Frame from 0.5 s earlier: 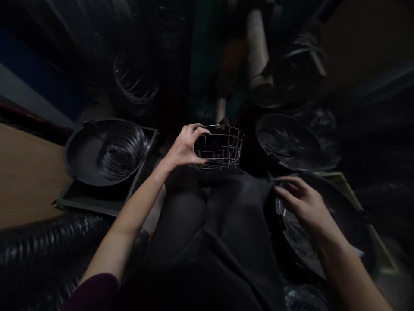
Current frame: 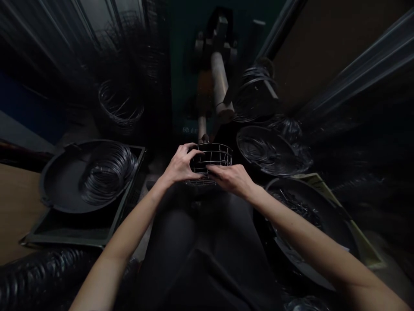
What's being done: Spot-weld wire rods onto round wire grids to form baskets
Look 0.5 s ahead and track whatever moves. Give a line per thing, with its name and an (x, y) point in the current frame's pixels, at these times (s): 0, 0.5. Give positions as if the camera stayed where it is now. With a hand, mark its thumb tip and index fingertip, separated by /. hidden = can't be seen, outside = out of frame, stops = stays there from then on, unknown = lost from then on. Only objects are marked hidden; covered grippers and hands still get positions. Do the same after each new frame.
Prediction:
round wire basket: (211, 163) (210, 153)
short wire rod: (210, 162) (209, 152)
left hand: (200, 173)/(202, 154) (201, 165)/(203, 145)
right hand: (212, 174)/(207, 168) (214, 163)/(207, 156)

